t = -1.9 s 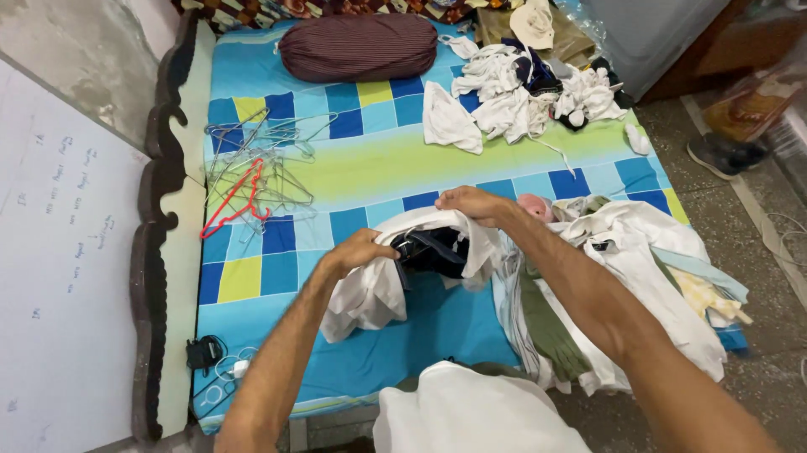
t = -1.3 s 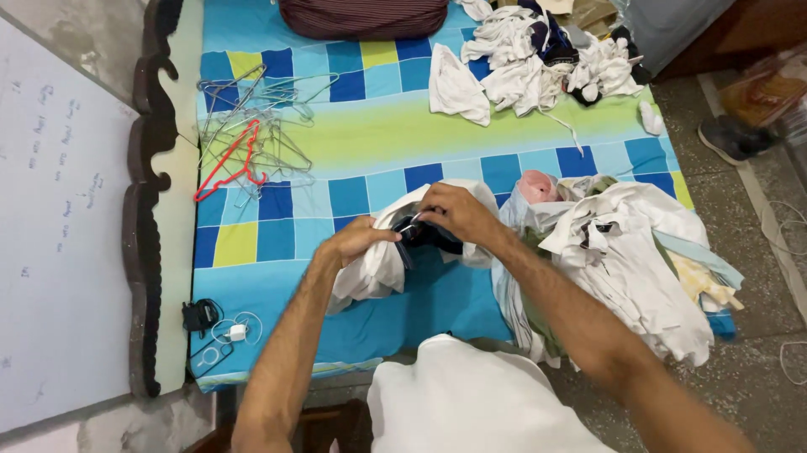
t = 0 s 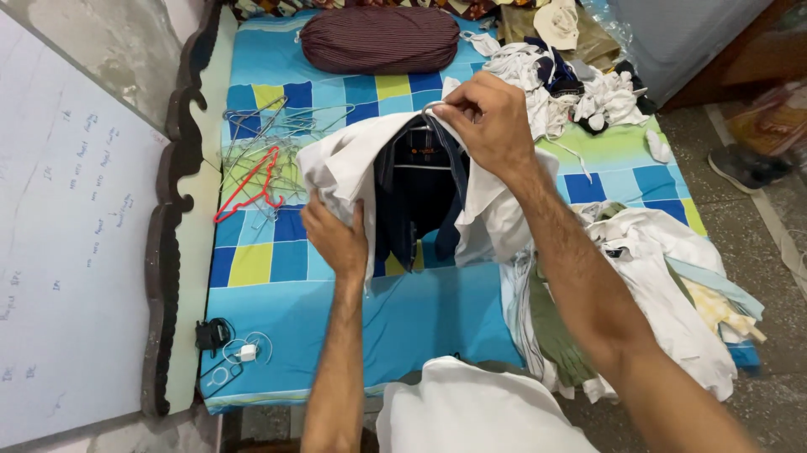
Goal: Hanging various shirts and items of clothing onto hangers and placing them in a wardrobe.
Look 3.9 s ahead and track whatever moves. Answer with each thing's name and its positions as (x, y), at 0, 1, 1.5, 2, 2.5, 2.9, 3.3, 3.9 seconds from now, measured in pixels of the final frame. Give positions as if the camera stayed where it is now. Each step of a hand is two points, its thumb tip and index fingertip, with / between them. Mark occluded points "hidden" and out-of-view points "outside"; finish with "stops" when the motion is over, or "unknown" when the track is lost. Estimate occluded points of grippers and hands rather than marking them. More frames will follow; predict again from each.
white shirt layered over a navy shirt on a hanger: (416, 189) (456, 178) (445, 180) (439, 178) (430, 196) (426, 200) (429, 198) (436, 205)
left hand: (361, 202)/(326, 191) (382, 119)/(351, 97) (450, 178)/(432, 168) (441, 178)/(433, 186) (430, 152)/(402, 156) (420, 160)/(390, 168) (412, 171)/(386, 176) (412, 173)/(383, 185)
right hand: (434, 110)/(446, 106) (459, 74)/(474, 80) (470, 77)/(484, 83) (469, 99)/(477, 99) (477, 126)/(490, 108) (475, 162)/(487, 157) (506, 127)/(510, 120) (538, 122)/(552, 115)

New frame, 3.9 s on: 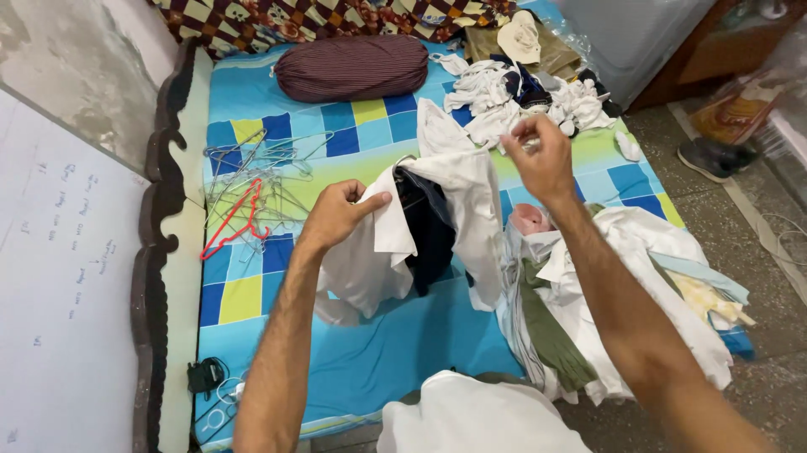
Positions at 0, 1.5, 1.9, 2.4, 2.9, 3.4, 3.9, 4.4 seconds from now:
white shirt layered over a navy shirt on a hanger: (414, 226) (386, 217) (399, 217) (412, 187) (404, 175) (415, 173) (406, 182) (388, 188)
left hand: (386, 198)/(360, 212) (377, 184)/(342, 183) (370, 137)/(353, 116) (419, 83)/(405, 74) (401, 59)/(392, 60) (398, 57)/(380, 53) (408, 70)/(393, 63) (393, 85)/(378, 82)
right hand: (501, 138)/(514, 130) (435, 145)/(436, 137) (430, 140)/(436, 137) (388, 199)/(404, 188) (397, 198)/(411, 201) (397, 225)/(407, 222) (438, 168)/(468, 127) (499, 108)/(506, 93)

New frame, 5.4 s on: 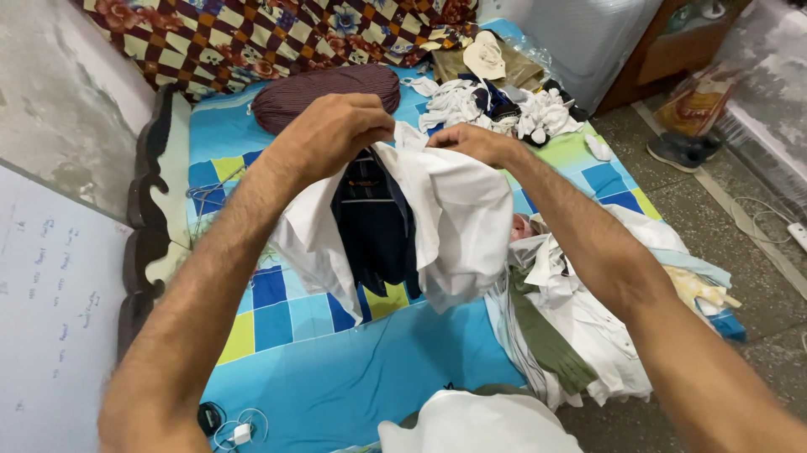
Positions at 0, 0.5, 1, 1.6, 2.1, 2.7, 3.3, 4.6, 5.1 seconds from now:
white shirt layered over a navy shirt on a hanger: (391, 220) (384, 227) (379, 213) (373, 215) (373, 224) (382, 208) (404, 214) (704, 436) outside
left hand: (389, 135)/(388, 128) (383, 137)/(382, 130) (378, 117)/(371, 120) (374, 129)/(366, 129) (371, 131)/(362, 129) (360, 200)/(353, 180) (350, 186)/(318, 167) (604, 310)/(590, 299) outside
right hand: (433, 154)/(426, 157) (399, 121)/(399, 117) (401, 173)/(403, 165) (442, 154)/(444, 119) (405, 147)/(401, 142) (414, 139)/(414, 134) (442, 148)/(444, 143) outside outside

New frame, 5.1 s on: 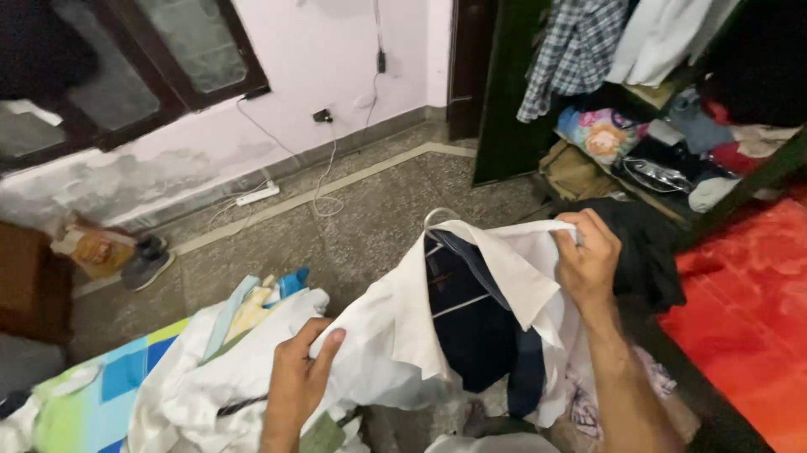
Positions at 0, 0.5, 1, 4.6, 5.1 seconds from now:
white shirt layered over a navy shirt on a hanger: (448, 321) (440, 144) (502, 46) hidden outside
left hand: (342, 333)/(340, 336) (347, 156)/(350, 163) (423, 5)/(415, 25) unknown
right hand: (558, 224)/(562, 221) (531, 65)/(534, 58) (603, 3)/(609, 4) outside outside

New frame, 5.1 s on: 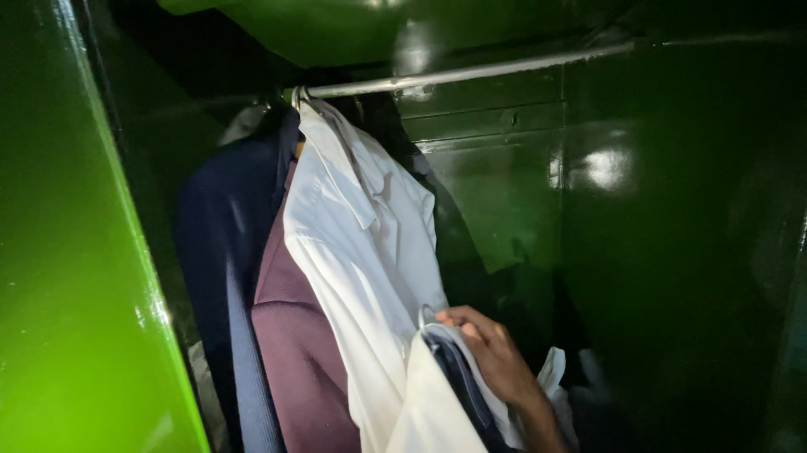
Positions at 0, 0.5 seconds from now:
white shirt layered over a navy shirt on a hanger: (448, 396) (427, 373)
right hand: (460, 325)/(441, 319) (429, 241)/(425, 232)

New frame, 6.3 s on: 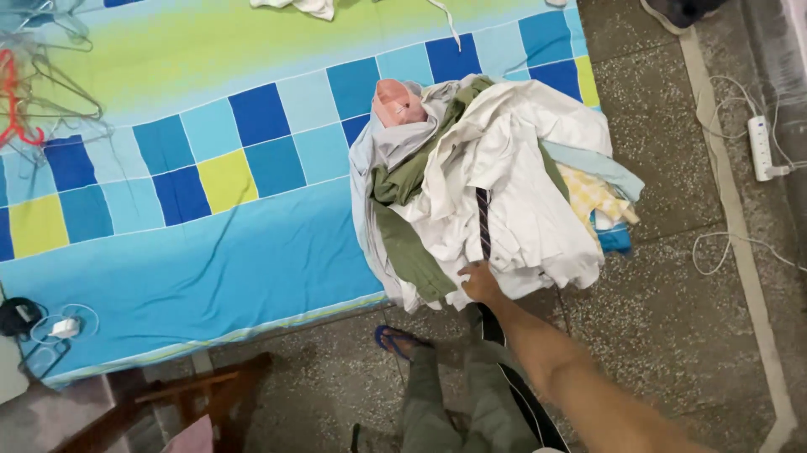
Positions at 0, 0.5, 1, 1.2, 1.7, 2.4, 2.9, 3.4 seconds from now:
white shirt with striped collar lining: (517, 220) (515, 202) (468, 262) (488, 338) outside (30, 379) (63, 295) (36, 254)
right hand: (464, 280)/(461, 266) (481, 226)/(500, 215) (383, 362)/(381, 354) (390, 433)/(385, 405) (396, 396)/(396, 387) (188, 187)/(186, 158) (143, 208)/(119, 157) (166, 110)/(177, 91)

